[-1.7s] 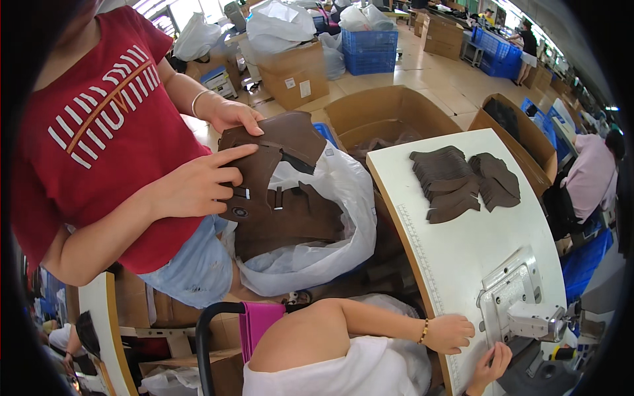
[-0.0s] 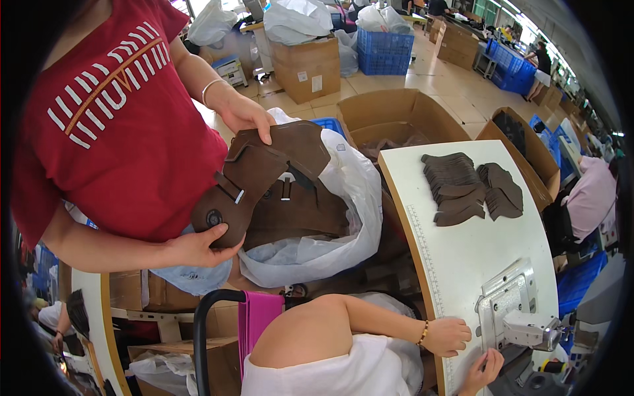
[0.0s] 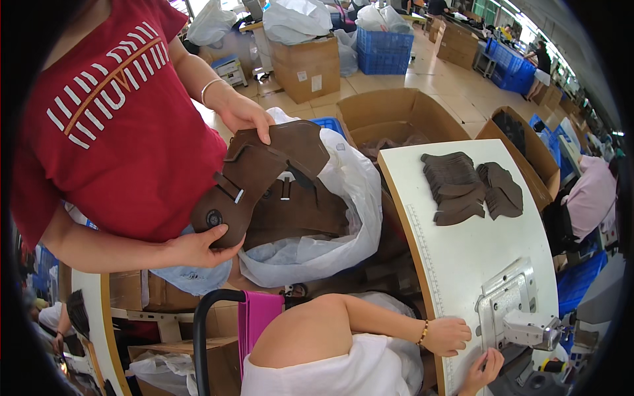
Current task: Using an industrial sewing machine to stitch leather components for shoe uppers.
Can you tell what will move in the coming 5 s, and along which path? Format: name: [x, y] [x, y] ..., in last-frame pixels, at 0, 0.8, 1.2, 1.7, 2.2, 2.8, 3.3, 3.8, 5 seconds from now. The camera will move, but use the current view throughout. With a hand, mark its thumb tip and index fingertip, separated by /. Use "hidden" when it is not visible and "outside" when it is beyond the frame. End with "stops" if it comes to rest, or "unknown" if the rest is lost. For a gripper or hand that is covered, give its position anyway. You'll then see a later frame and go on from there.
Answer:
brown stitched leather shoe upper: [258, 170] [258, 170] [269, 166] [413, 199] [508, 280] [512, 307] [504, 307] [502, 305] [530, 300]
left hand: [453, 355]/[456, 348] [354, 199]/[345, 204] [269, 161]/[288, 149] [426, 221]/[427, 206] [490, 324]/[498, 312] [488, 346]/[498, 333] [481, 350]/[493, 337] [479, 348]/[490, 334] [499, 319]/[519, 302]
right hand: [488, 351]/[491, 349] [488, 356]/[490, 352] [491, 357]/[493, 353] [488, 355]/[490, 352] [484, 367]/[492, 363] [479, 375]/[487, 371] [479, 375]/[487, 371] [475, 365]/[492, 351] [543, 327]/[558, 316]

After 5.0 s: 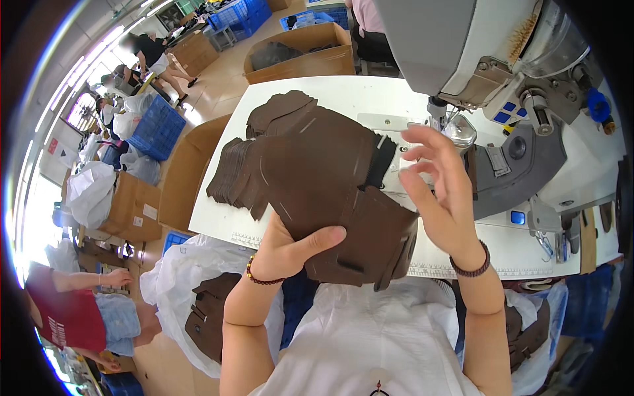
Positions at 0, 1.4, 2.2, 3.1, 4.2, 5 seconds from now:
brown stitched leather shoe upper: [332, 193] [348, 198] [356, 198] [321, 230] [337, 211] [353, 205]
left hand: [344, 236]/[344, 195] [371, 235]/[364, 202] [377, 238]/[371, 203] [328, 247]/[326, 214] [331, 217]/[340, 194] [340, 203]/[355, 194]
right hand: [404, 171]/[412, 130] [388, 229]/[398, 201] [389, 224]/[410, 212] [386, 207]/[382, 194] [384, 220]/[359, 196] [392, 223]/[385, 188]

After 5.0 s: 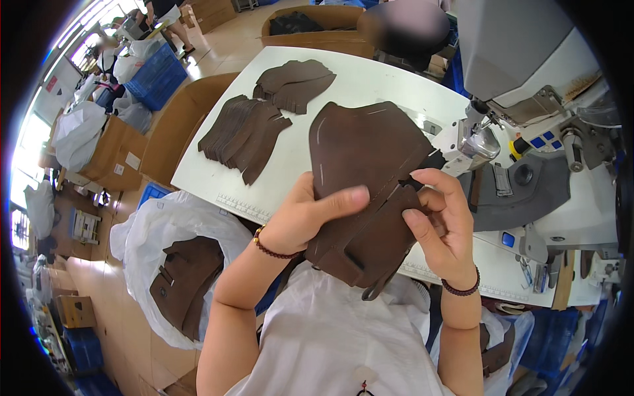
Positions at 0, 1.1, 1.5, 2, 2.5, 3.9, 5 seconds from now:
brown stitched leather shoe upper: [371, 188] [377, 186] [384, 192] [394, 196] [385, 190] [362, 185] [365, 182]
left hand: [362, 183]/[373, 177] [386, 228]/[383, 192] [389, 231]/[387, 194] [379, 220]/[387, 198] [388, 228]/[386, 194] [343, 179]/[351, 168] [374, 216]/[369, 184]
right hand: [408, 216]/[409, 179] [408, 225]/[421, 194] [422, 229]/[436, 196] [417, 230]/[431, 209] [415, 228]/[428, 195] [420, 204]/[419, 187] [423, 210]/[426, 195]

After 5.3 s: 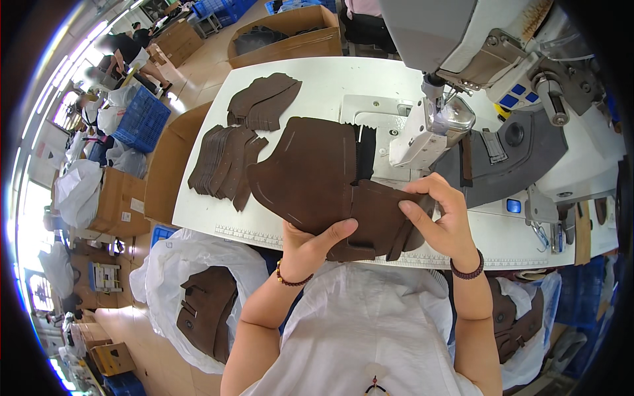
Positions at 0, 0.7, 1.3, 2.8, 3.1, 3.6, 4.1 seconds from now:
brown stitched leather shoe upper: [339, 190] [345, 196] [356, 198] [344, 201] [353, 206] [365, 207] [368, 207]
left hand: [354, 223]/[344, 194] [353, 223]/[346, 192] [330, 213]/[346, 193] [347, 235]/[339, 197] [347, 242]/[344, 200] [355, 243]/[362, 202] [356, 240]/[363, 202]
right hand: [404, 207]/[409, 194] [405, 211]/[408, 200] [409, 214]/[412, 204] [403, 218]/[404, 207] [409, 213]/[409, 204] [416, 211]/[412, 206] [422, 209]/[420, 202]

